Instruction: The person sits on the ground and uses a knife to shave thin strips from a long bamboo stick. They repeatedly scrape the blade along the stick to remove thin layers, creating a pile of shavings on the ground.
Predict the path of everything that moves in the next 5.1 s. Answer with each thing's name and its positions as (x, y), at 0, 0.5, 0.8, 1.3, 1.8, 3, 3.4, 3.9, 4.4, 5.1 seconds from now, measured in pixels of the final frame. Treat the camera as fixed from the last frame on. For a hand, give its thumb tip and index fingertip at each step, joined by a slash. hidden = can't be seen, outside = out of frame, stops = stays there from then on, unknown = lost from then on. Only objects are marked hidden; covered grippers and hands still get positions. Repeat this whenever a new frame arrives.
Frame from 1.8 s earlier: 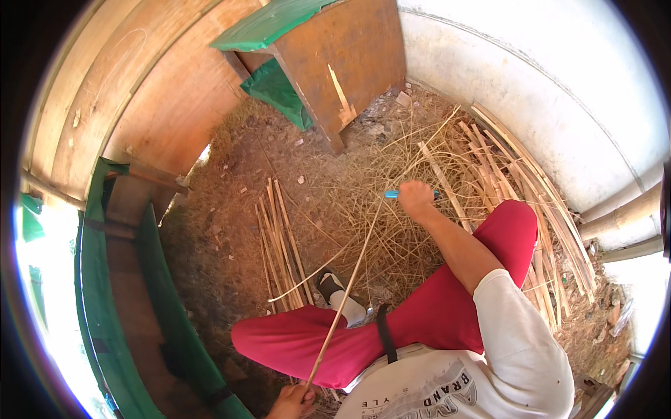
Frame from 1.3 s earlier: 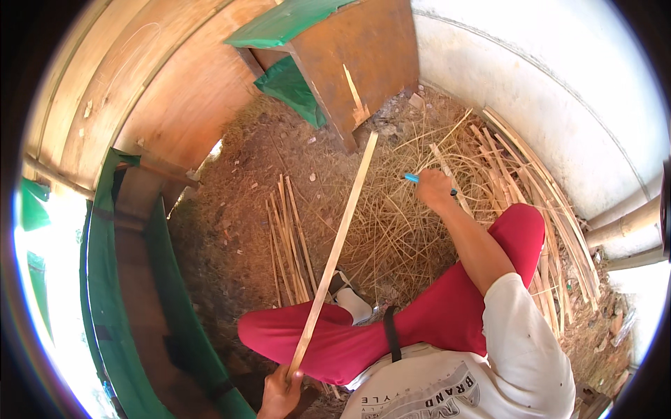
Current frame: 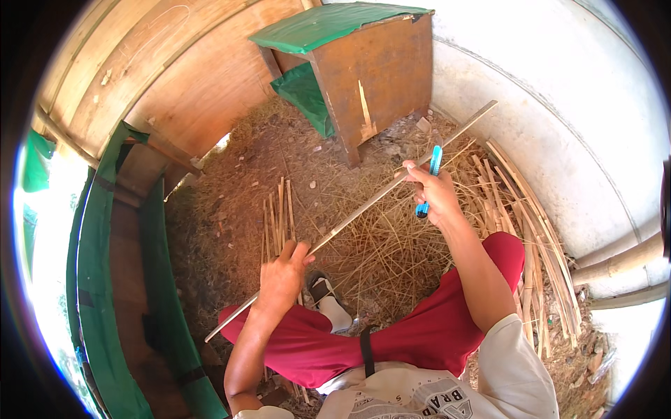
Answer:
long bamboo strip: (348, 221) (354, 222) (348, 224) (357, 224) (361, 214) (354, 236) stops
blue utility knife: (430, 181) (430, 176) (420, 185) (425, 178) (425, 178) (398, 192) stops
left hand: (314, 259)/(303, 252) (323, 267)/(312, 260) (320, 263)/(311, 255) (327, 268)/(316, 252) (311, 272)/(305, 266) (324, 287)/(327, 298) (326, 288)/(328, 297) stops
right hand: (411, 164)/(410, 169) (412, 161)/(406, 161) (396, 174)/(398, 183) (405, 170)/(398, 168) (404, 168)/(400, 168) (380, 202)/(381, 201) stops

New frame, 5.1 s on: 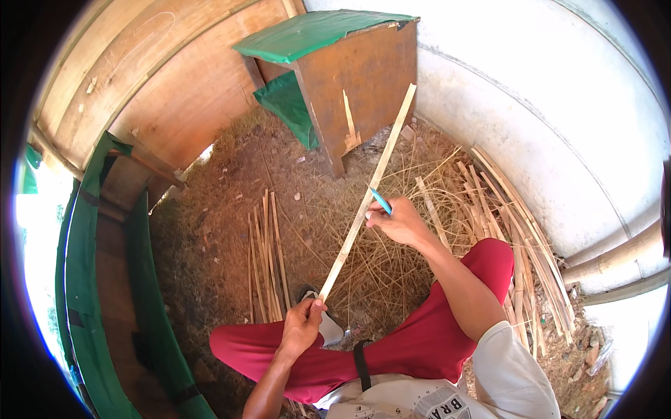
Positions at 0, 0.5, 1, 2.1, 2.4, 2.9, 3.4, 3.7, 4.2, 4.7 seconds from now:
long bamboo strip: (345, 249) (346, 249) (346, 250) (338, 272) (333, 283) (335, 314) (336, 328) (321, 329) (323, 255) (339, 245)
blue utility knife: (384, 204) (385, 201) (385, 202) (377, 243) (372, 242) (396, 222) (412, 221) (429, 210) (365, 257) (370, 255)
left hand: (320, 301)/(323, 311) (321, 301)/(325, 310) (322, 301)/(325, 309) (322, 302)/(328, 320) (320, 311)/(325, 329) (307, 367)/(312, 385) (287, 404)/(291, 418) (266, 403)/(272, 417) (308, 312)/(314, 325) (325, 295)/(329, 306)
right hand: (371, 215)/(370, 214) (371, 213)/(372, 210) (371, 215)/(373, 211) (374, 245)/(378, 248) (372, 241)/(377, 246) (394, 219)/(397, 223) (411, 221)/(414, 222) (419, 211)/(424, 214) (364, 258)/(366, 257) (369, 260)/(372, 259)

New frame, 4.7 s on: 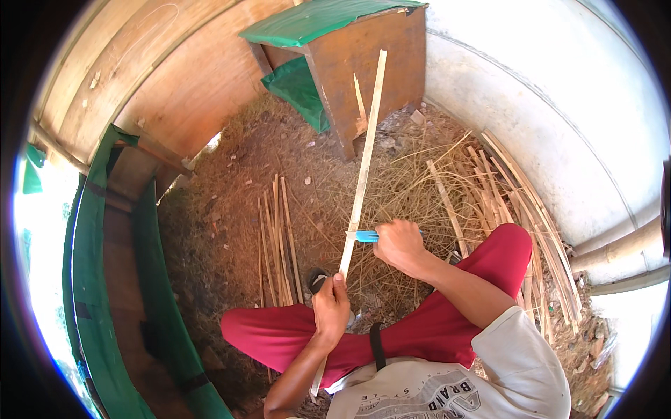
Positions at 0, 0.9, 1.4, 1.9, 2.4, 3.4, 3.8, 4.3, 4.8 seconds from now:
long bamboo strip: (353, 225) (353, 232) (346, 266) (352, 288) (352, 301) (319, 266) (343, 253) (346, 270) (354, 294)
blue utility knife: (384, 236) (387, 226) (383, 228) (400, 205) (417, 201) (407, 208) (374, 235) (380, 227) (403, 207)
left hand: (339, 276)/(343, 287) (334, 292)/(338, 303) (335, 303)/(339, 317) (333, 338)/(338, 354) (310, 387)/(317, 391) (301, 348)/(305, 354) (332, 301)/(337, 307) (339, 309)/(338, 314) (329, 361)/(328, 365)
right hand: (383, 240)/(386, 240) (391, 231)/(392, 232) (381, 229)/(386, 233) (398, 206)/(401, 209) (413, 202)/(415, 205) (402, 213)/(406, 214) (375, 239)/(377, 238) (378, 229)/(381, 233) (399, 206)/(401, 210)

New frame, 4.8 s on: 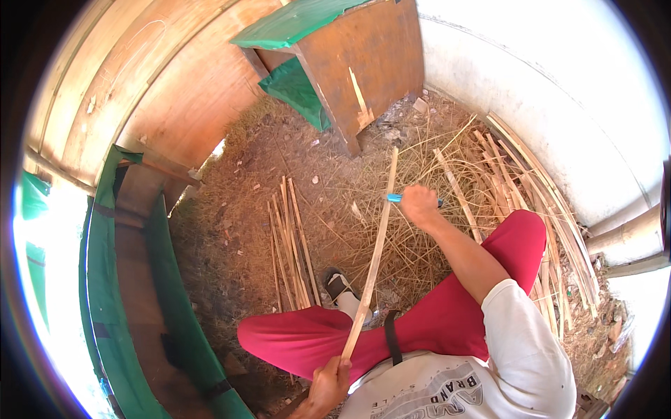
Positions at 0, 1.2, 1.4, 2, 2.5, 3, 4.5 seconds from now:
long bamboo strip: (367, 293) (308, 276) (327, 266) (357, 244) (331, 200) (328, 103) (391, 146)
blue utility knife: (411, 200) (410, 186) (392, 184) (406, 193) (401, 189) (402, 165) (420, 150)
left hand: (346, 362)/(346, 366) (297, 376)/(305, 382) (320, 354)/(328, 358) (327, 300)/(322, 301) (260, 236)/(253, 226) (341, 247)/(320, 233) (358, 228)/(342, 221)
right hand: (407, 199)/(410, 203) (408, 189)/(415, 193) (384, 190)/(395, 199) (408, 195)/(397, 185) (401, 192)/(392, 184) (378, 173)/(374, 174) (398, 137)/(389, 133)

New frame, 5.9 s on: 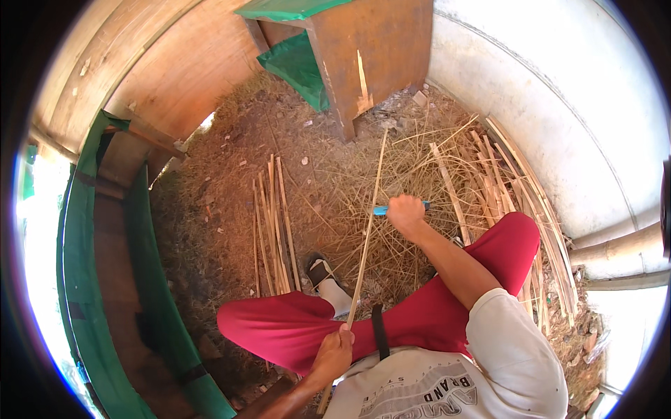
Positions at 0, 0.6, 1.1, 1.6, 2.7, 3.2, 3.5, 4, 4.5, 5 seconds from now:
long bamboo strip: (361, 274) (357, 286) (352, 280) (310, 252) (358, 167) (449, 68) (383, 129) (353, 193) (350, 212) (366, 256)
blue utility knife: (398, 208) (416, 196) (441, 173) (448, 179) (409, 161) (426, 136) (438, 133) (386, 186) (389, 201) (422, 178)
left hand: (344, 326)/(349, 347) (325, 357)/(321, 371) (280, 384)/(284, 393) (245, 383)/(241, 375) (298, 248)/(269, 226) (389, 192)/(382, 189) (347, 187)/(340, 187) (328, 248)/(338, 269) (331, 266)/(339, 286) (334, 320)/(342, 338)
right hand: (394, 210)/(398, 212) (414, 195)/(417, 198) (438, 173)/(441, 175) (442, 181)/(449, 186) (395, 175)/(406, 169) (393, 141)/(396, 143) (410, 135)/(410, 138) (388, 192)/(395, 195) (386, 204)/(391, 206) (420, 181)/(421, 182)

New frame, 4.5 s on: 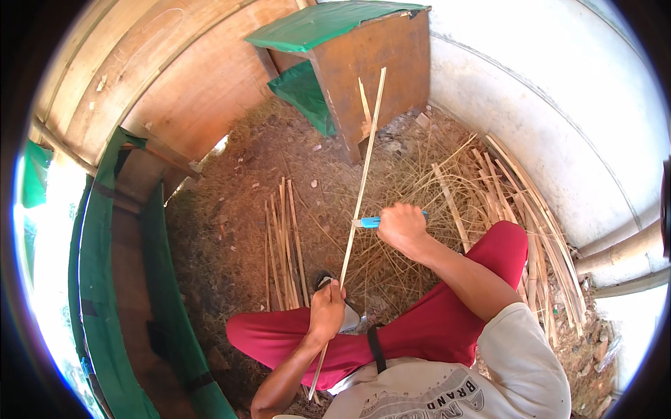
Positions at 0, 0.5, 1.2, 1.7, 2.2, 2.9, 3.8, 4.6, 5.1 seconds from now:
long bamboo strip: (352, 230) (369, 271) (363, 278) (364, 303) (355, 324) (349, 264) (372, 221) (367, 249) (369, 273)
blue utility knife: (389, 220) (421, 198) (410, 212) (427, 205) (443, 203) (391, 224) (395, 234) (397, 220) (417, 204)
left hand: (335, 279)/(343, 298) (337, 330)/(344, 347) (331, 345)/(337, 362) (310, 390)/(314, 401) (289, 400)/(293, 409) (331, 311)/(336, 317) (362, 264)/(366, 267) (361, 279)/(365, 288) (348, 324)/(351, 329)
right hand: (386, 222)/(391, 224) (419, 200)/(421, 202) (403, 215)/(408, 219) (422, 205)/(424, 207) (436, 204)/(439, 207) (387, 228)/(393, 230) (397, 238)/(402, 239) (396, 222)/(400, 225) (414, 203)/(418, 206)

